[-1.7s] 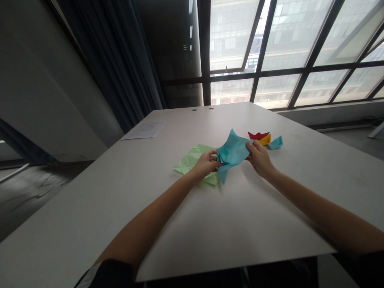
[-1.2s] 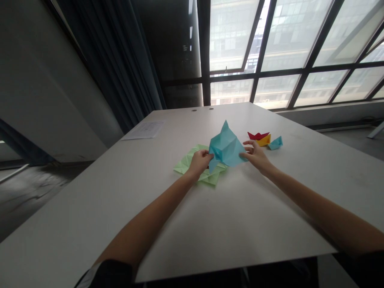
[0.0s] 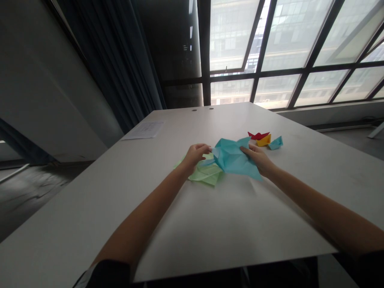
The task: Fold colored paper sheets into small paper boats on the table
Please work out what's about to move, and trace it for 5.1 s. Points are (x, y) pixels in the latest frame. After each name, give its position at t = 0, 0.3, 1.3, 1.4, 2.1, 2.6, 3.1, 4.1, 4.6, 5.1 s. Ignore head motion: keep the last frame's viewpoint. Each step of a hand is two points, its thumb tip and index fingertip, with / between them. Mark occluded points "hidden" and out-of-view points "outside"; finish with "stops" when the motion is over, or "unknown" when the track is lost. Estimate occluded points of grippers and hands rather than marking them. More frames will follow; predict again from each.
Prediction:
light blue origami paper: (234, 158) (224, 160) (203, 171) (204, 170) (214, 164) (215, 156) (210, 159) (212, 164) (211, 160) (210, 159)
light green creased paper: (202, 170) (202, 170) (202, 151) (202, 150) (202, 177) (202, 177) (202, 177) (202, 177) hidden hidden
left hand: (212, 149)/(211, 150) (195, 142)/(195, 142) (193, 145)/(190, 151) (192, 143)/(190, 151) (204, 159)/(203, 158) (205, 147)/(205, 153) (200, 149)/(195, 137) (209, 177)/(211, 163) (221, 177)/(214, 158) unknown
right hand: (240, 148)/(238, 147) (239, 150)/(237, 149) (228, 169)/(222, 157) (227, 168)/(221, 166) (230, 165)/(227, 152) (234, 157)/(233, 149) (230, 161)/(227, 153) (227, 179)/(222, 167) (262, 146)/(267, 139) (268, 145)/(271, 144)

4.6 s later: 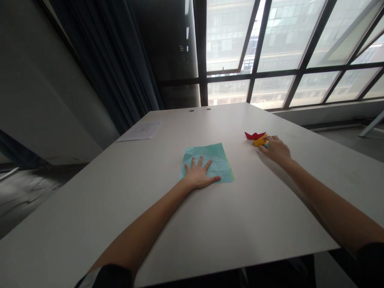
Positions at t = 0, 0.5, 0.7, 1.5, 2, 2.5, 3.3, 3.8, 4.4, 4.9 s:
light blue origami paper: (208, 162) (207, 161) (207, 160) (198, 158) stops
light blue origami paper: (267, 145) (269, 144) (259, 133) (221, 160) (220, 160) (217, 162) (228, 174) (221, 166) (216, 162) (210, 154)
yellow paper boat: (260, 142) (260, 142) (250, 141) (252, 143) stops
right hand: (259, 146)/(263, 139) (265, 146)/(268, 144) (256, 140)/(259, 141) (227, 160)/(226, 157) (227, 158)/(224, 164) (231, 155)/(232, 161) (233, 152)/(234, 158) (225, 169)/(225, 163) (230, 164)/(227, 164) (232, 167)/(228, 166)

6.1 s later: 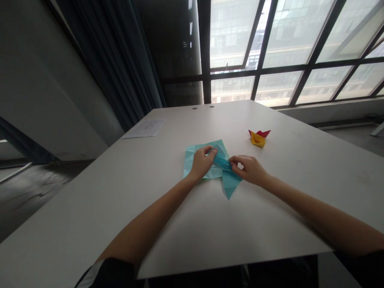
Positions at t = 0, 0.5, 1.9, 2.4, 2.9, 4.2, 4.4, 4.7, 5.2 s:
light blue origami paper: (227, 172) (229, 170) (222, 159) (230, 156) (238, 158) (227, 155) (214, 155) (208, 159) (211, 159)
left hand: (218, 149)/(217, 155) (226, 152)/(219, 153) (211, 150)/(204, 146) (211, 154)/(207, 151) (223, 160)/(216, 156) (196, 158)/(206, 155) (184, 165)/(192, 165) (186, 173)/(191, 174) (210, 167)/(207, 163)
right hand: (233, 165)/(229, 165) (230, 162)/(231, 166) (234, 155)/(237, 153) (251, 142)/(252, 143) (252, 140)/(252, 141) (247, 139)/(254, 136) (230, 139)/(234, 134) (219, 144)/(219, 138) (232, 143)/(234, 140)

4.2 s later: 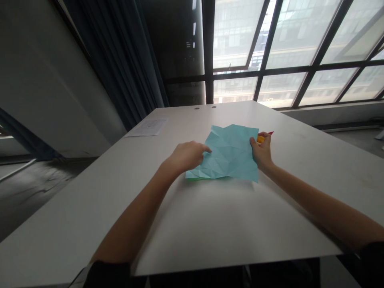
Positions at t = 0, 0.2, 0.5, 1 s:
light blue origami paper: (231, 153) (218, 153) (212, 157) (214, 157)
left hand: (201, 155)/(210, 153) (189, 162)/(196, 162) (190, 169)/(195, 171) (214, 165)/(211, 161)
right hand: (250, 138)/(258, 135) (234, 138)/(238, 133) (222, 143)/(223, 137) (236, 142)/(237, 139)

